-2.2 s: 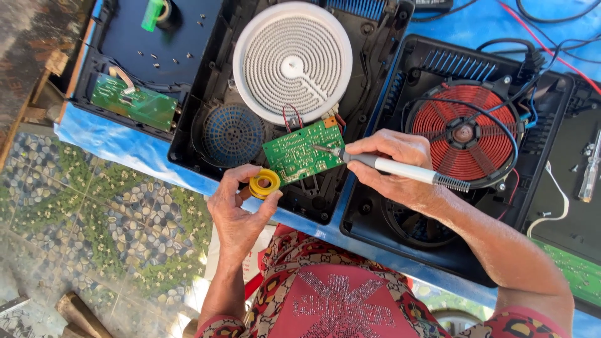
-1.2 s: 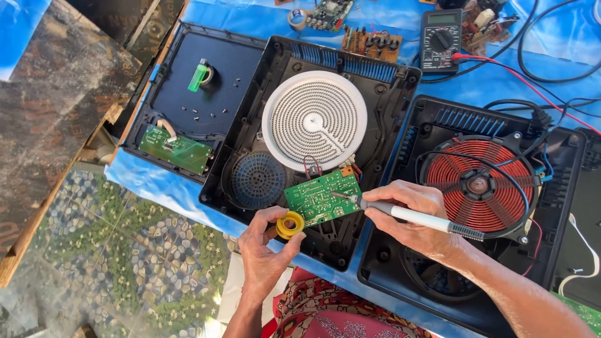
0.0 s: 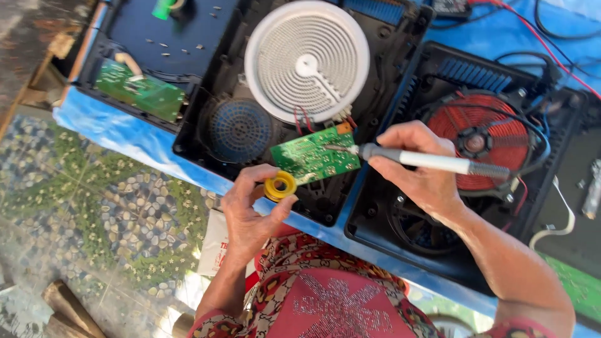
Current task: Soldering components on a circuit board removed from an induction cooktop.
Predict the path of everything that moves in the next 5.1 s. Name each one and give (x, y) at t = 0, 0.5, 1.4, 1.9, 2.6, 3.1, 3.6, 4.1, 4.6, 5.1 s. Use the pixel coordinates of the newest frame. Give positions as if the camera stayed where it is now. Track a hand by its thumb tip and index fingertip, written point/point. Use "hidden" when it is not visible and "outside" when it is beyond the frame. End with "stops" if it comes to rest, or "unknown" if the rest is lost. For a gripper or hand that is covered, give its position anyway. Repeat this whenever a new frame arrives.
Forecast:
yellow solder wire spool: (279, 186) (287, 195) (297, 197) (298, 191) (297, 181) (298, 197) (313, 203) (325, 198) (298, 188) (292, 188)
green circuit board with an orange corner: (316, 155) (319, 161) (319, 167) (321, 159) (324, 156) (323, 157) (327, 156) (330, 155) (323, 157) (320, 160)
left hand: (295, 194)/(275, 172) (301, 204)/(284, 181) (313, 207)/(299, 182) (314, 200)/(298, 177) (310, 187)/(295, 166) (308, 207)/(297, 184) (326, 213)/(311, 189) (340, 206)/(323, 185) (312, 195)/(294, 174) (305, 195)/(286, 173)
right hand: (371, 158)/(378, 141) (369, 163)/(376, 152) (377, 158)/(380, 150) (376, 151)/(380, 144) (375, 153)/(380, 146) (373, 150)/(377, 143) (373, 157)/(379, 147) (380, 156)/(386, 147) (374, 160)/(380, 151) (374, 164)/(380, 155)

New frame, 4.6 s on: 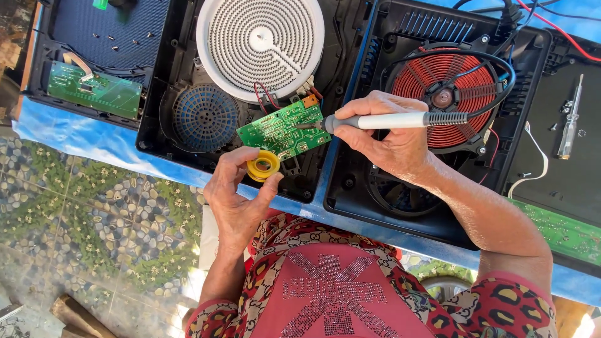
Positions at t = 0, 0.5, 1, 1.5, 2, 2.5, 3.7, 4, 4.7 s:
white and grey soldering iron: (380, 121) (380, 127) (380, 126) (377, 133) (375, 132) (371, 136) (366, 137) stops
yellow solder wire spool: (263, 165) (257, 166) (261, 163) (256, 167) (254, 166) (250, 168) (244, 167) stops
left hand: (279, 171)/(256, 151) (272, 172)/(248, 152) (277, 169)/(255, 150) (272, 171)/(248, 153) (269, 171)/(245, 154) (266, 174)/(241, 156) (260, 172)/(228, 156) (260, 173)/(225, 157) (256, 173)/(223, 159)
right hand: (332, 125)/(337, 114) (333, 129)/(337, 119) (333, 127)/(338, 117) (329, 132)/(333, 122) (327, 134)/(333, 123) (322, 137)/(328, 128) (321, 138)/(325, 127) stops

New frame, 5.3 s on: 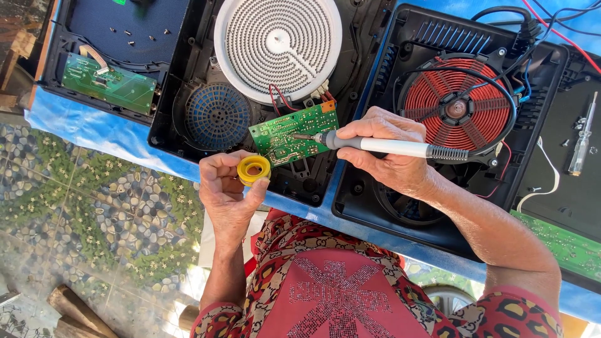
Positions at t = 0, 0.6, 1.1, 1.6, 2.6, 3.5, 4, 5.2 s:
left hand: (268, 175)/(236, 161) (268, 178)/(236, 161) (271, 179)/(238, 162) (270, 177)/(238, 161) (265, 176)/(233, 161) (265, 177)/(232, 161) (270, 184)/(238, 166) (275, 188)/(245, 168)

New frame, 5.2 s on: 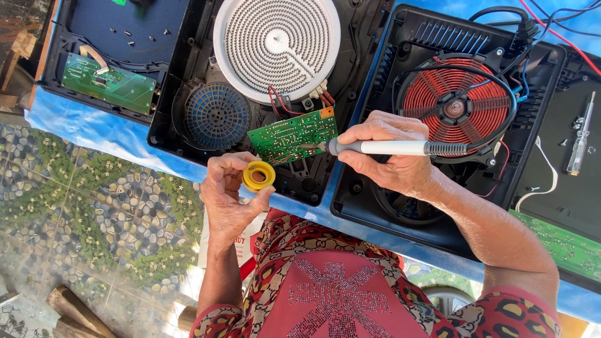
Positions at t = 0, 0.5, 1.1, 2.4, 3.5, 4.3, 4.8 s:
white and grey soldering iron: (382, 147) (391, 142) (462, 80) (298, 103) (312, 95) (301, 85) (290, 109)
yellow solder wire spool: (258, 176) (262, 177) (248, 168) (249, 163) (251, 174) (268, 201) (281, 198)
green circuit board with an orange corner: (292, 138) (291, 141) (294, 143) (300, 153) (296, 143) (301, 151) (304, 159)
left hand: (273, 186)/(244, 167) (278, 186)/(248, 168) (259, 180)/(231, 161) (253, 170)/(238, 149) (258, 184)/(239, 160) (267, 216)/(266, 182) (273, 205)/(280, 182)
right hand: (339, 149)/(340, 139) (344, 144)/(347, 135) (420, 90)/(412, 102) (284, 121)/(296, 118) (302, 113)/(319, 118) (295, 112)/(291, 99) (285, 128)/(284, 120)

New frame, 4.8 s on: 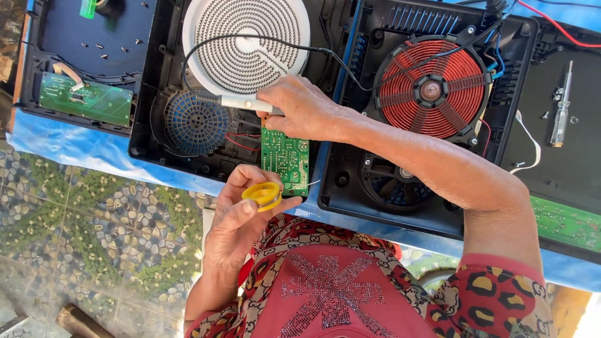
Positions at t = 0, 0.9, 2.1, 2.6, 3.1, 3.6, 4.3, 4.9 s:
white and grey soldering iron: (268, 107) (275, 113) (274, 116) (352, 56) (415, 108) (403, 109) (401, 113) (397, 117)
yellow solder wire spool: (262, 196) (250, 189) (253, 183) (258, 171) (283, 157) (283, 155) (280, 159) (275, 161)
left hand: (253, 204)/(260, 181) (254, 198)/(242, 175) (262, 194)/(241, 169) (274, 180)/(243, 159) (296, 166)/(280, 144) (296, 164)/(280, 140) (294, 167)/(278, 144) (289, 169)/(273, 146)
right hand: (266, 126)/(263, 118) (275, 126)/(259, 114) (273, 129)/(256, 118) (332, 69)/(322, 80) (388, 120)/(369, 105) (373, 115)/(360, 106) (373, 119)/(358, 110) (366, 124)/(352, 115)

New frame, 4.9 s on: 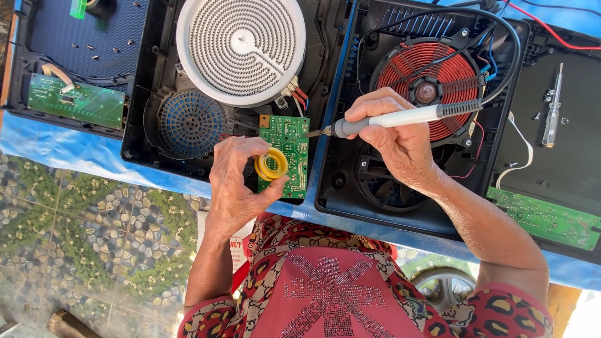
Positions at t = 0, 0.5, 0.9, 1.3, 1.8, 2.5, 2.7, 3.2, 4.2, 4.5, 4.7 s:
white and grey soldering iron: (393, 119) (388, 121) (387, 120) (383, 123) (383, 123) (382, 125) (383, 124) (383, 125) (378, 130) stops
yellow solder wire spool: (270, 163) (268, 165) (267, 166) (264, 169) (263, 170) (264, 172) (263, 173) (261, 174) stops
left hand: (285, 171)/(268, 148) (282, 173)/(265, 152) (281, 174)/(264, 153) (278, 175)/(263, 155) (278, 177)/(261, 158) (278, 179)/(262, 162) (278, 180)/(263, 163) (277, 180)/(261, 164) stops
right hand: (362, 126)/(348, 117) (360, 128)/(344, 119) (358, 126)/(342, 117) (355, 130)/(339, 120) (355, 130)/(340, 121) (355, 133)/(340, 123) (356, 132)/(341, 123) (355, 133)/(340, 124) (351, 137)/(334, 128) stops

